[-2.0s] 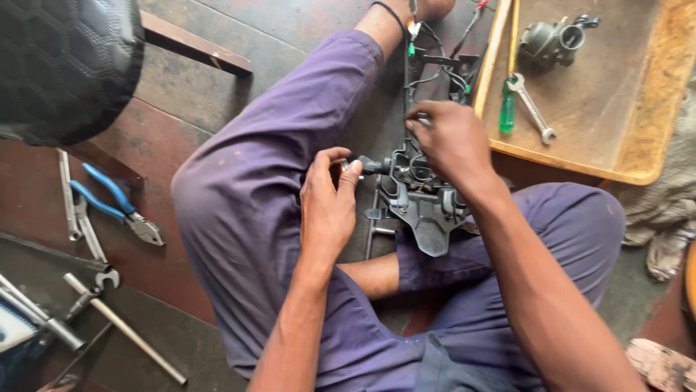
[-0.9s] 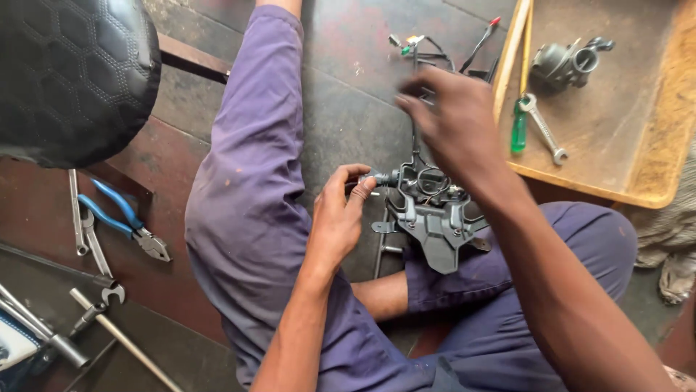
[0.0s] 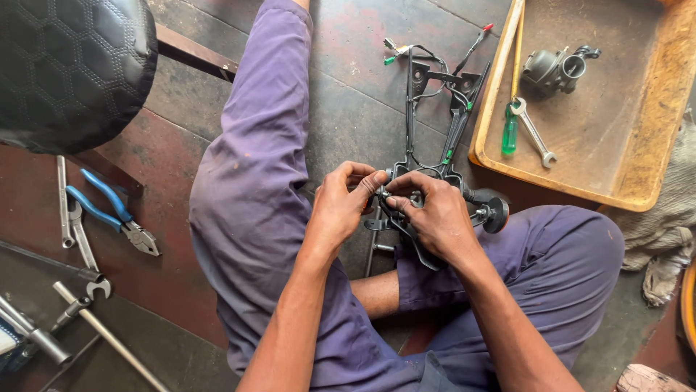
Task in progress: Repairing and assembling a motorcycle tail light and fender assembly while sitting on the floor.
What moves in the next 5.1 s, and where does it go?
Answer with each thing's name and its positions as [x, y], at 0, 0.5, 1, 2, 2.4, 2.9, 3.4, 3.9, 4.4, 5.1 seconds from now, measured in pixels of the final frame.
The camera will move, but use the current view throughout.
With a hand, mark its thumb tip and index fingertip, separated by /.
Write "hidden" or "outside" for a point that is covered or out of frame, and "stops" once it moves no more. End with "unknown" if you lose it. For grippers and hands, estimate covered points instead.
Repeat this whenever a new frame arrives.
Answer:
small steel combination spanner: hidden hidden hidden hidden hidden hidden [494, 129] [467, 198] [432, 229] [428, 231]
round orange reflector: [360, 185] [361, 185] [361, 183] [364, 183] [363, 183] [363, 183] [374, 189] [373, 183] [379, 188] [385, 191]
left hand: [384, 171]/[375, 176] [386, 174]/[375, 171] [386, 176]/[376, 169] [387, 176]/[377, 167] [386, 181]/[376, 169] [387, 186]/[378, 169] [373, 162]/[361, 161] [359, 191]/[379, 185] [409, 201]/[405, 206] [410, 200]/[409, 212]
right hand: [391, 199]/[393, 185] [403, 172]/[409, 168] [394, 184]/[402, 167] [392, 199]/[396, 185] [391, 193]/[392, 183] [391, 193]/[395, 188] [492, 129]/[484, 122] [435, 198]/[434, 193] [439, 247]/[440, 232] [434, 234]/[445, 226]

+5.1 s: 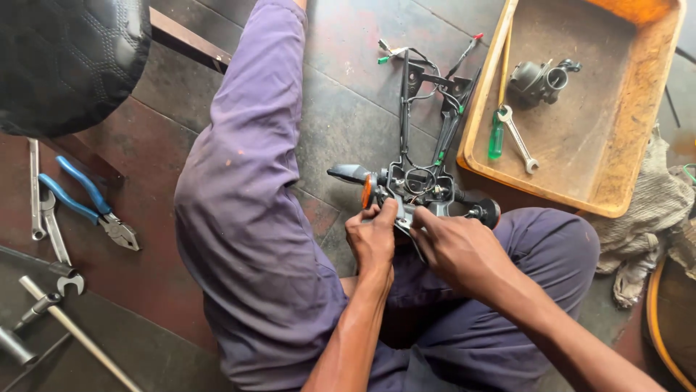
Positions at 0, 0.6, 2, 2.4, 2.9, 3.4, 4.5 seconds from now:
small steel combination spanner: [411, 230] [430, 211] [439, 175] [420, 202] [424, 200] [414, 198] [406, 200]
left hand: [392, 200]/[391, 213] [395, 200]/[390, 215] [387, 190]/[387, 201] [376, 189]/[381, 199] [378, 188]/[383, 199] stops
right hand: [416, 233]/[426, 224] [425, 218]/[433, 203] [424, 198]/[419, 185] [402, 216]/[413, 198] [407, 215]/[414, 198] [396, 208]/[418, 199] [398, 209]/[410, 199]

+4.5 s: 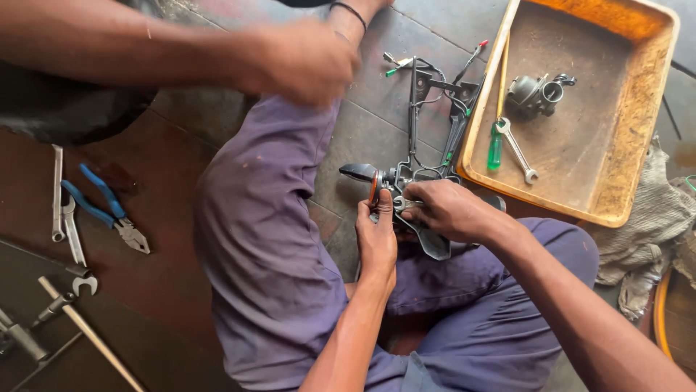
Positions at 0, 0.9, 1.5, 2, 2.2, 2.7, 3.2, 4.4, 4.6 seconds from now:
small steel combination spanner: [411, 205] [415, 201] [422, 199] [421, 200] [424, 201] [424, 201] [423, 197] [427, 185] [417, 201]
right hand: [402, 213]/[415, 204] [411, 214]/[405, 196] [412, 215]/[410, 197] [414, 213]/[419, 198] [421, 214]/[417, 202] [416, 213]/[426, 199] [413, 212]/[420, 198] [420, 204]/[415, 195] [410, 215]/[410, 196]

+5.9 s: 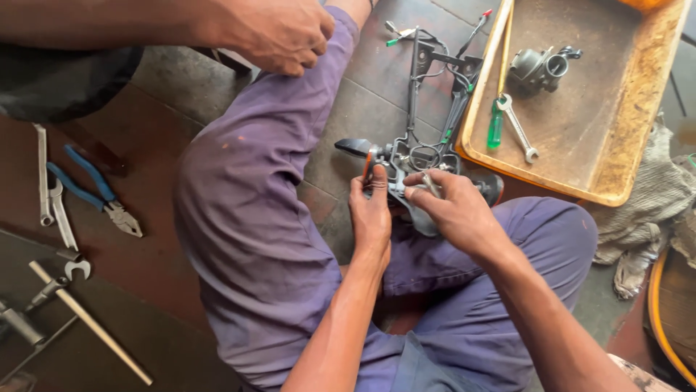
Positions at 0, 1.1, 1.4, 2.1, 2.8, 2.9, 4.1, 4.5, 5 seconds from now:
small steel combination spanner: [431, 186] [426, 174] [411, 180] [403, 181] [475, 205] [466, 205] [500, 193] [503, 158] [429, 158]
left hand: [379, 167]/[383, 176] [379, 168]/[384, 179] [379, 168]/[385, 179] [381, 167]/[386, 173] [408, 195]/[426, 194] [408, 186]/[437, 184] [414, 179]/[438, 177] [415, 179]/[440, 176] [406, 176]/[432, 168]
right hand: [415, 191]/[412, 183] [405, 180]/[409, 170] [403, 192]/[413, 183] [405, 194]/[415, 183] [486, 221]/[483, 203] [479, 221]/[472, 207] [510, 202]/[520, 172] [458, 184]/[462, 183] [413, 165]/[436, 176]

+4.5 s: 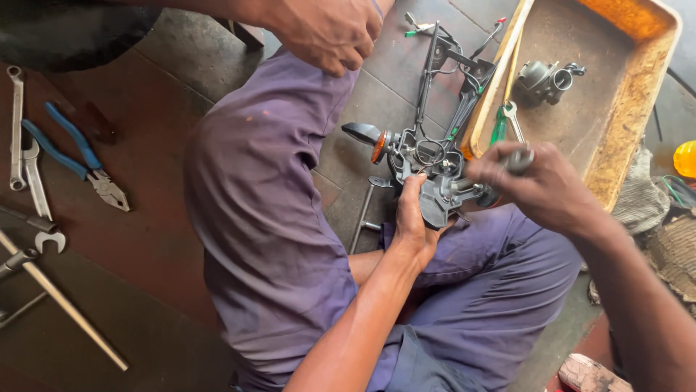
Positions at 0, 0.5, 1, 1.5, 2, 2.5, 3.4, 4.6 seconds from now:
small steel combination spanner: [515, 162] [438, 155] [422, 186] [419, 153] [528, 210] [451, 153] [423, 169] [454, 172]
left hand: [419, 174]/[444, 174] [411, 170]/[434, 165] [390, 166]/[440, 167] [396, 165]/[427, 162] [395, 164]/[433, 163] [396, 162]/[435, 164] [394, 163]/[436, 164] [400, 159]/[434, 160]
right hand: [469, 184]/[470, 183] [422, 159]/[442, 174] [415, 193]/[424, 188] [415, 167]/[418, 169] [490, 196]/[473, 209] [436, 161]/[435, 138] [418, 180]/[428, 174] [433, 179]/[454, 178]

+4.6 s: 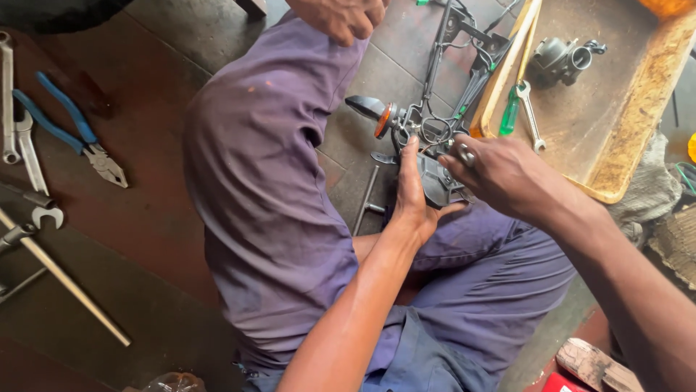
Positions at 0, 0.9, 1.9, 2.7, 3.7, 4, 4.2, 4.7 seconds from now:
black motorcycle tail bracket assembly with indicators and wiring: [434, 131] [439, 128] [439, 123] [434, 120] [435, 124] [439, 126] [436, 126] [443, 144]
small steel combination spanner: [465, 155] [467, 167] hidden hidden hidden hidden hidden [464, 112]
left hand: [408, 139]/[442, 142] [412, 140]/[424, 171] [407, 155]/[397, 165] [397, 153]/[425, 153] [400, 150]/[427, 168] [400, 148]/[423, 148] [403, 153]/[410, 154] [427, 193]/[424, 172]
right hand: [443, 162]/[464, 161] [425, 152]/[430, 172] [570, 110]/[544, 124] [432, 178]/[438, 172] [447, 200]/[451, 195] [431, 134]/[425, 130] [420, 129]/[418, 140] [442, 93]/[445, 104]

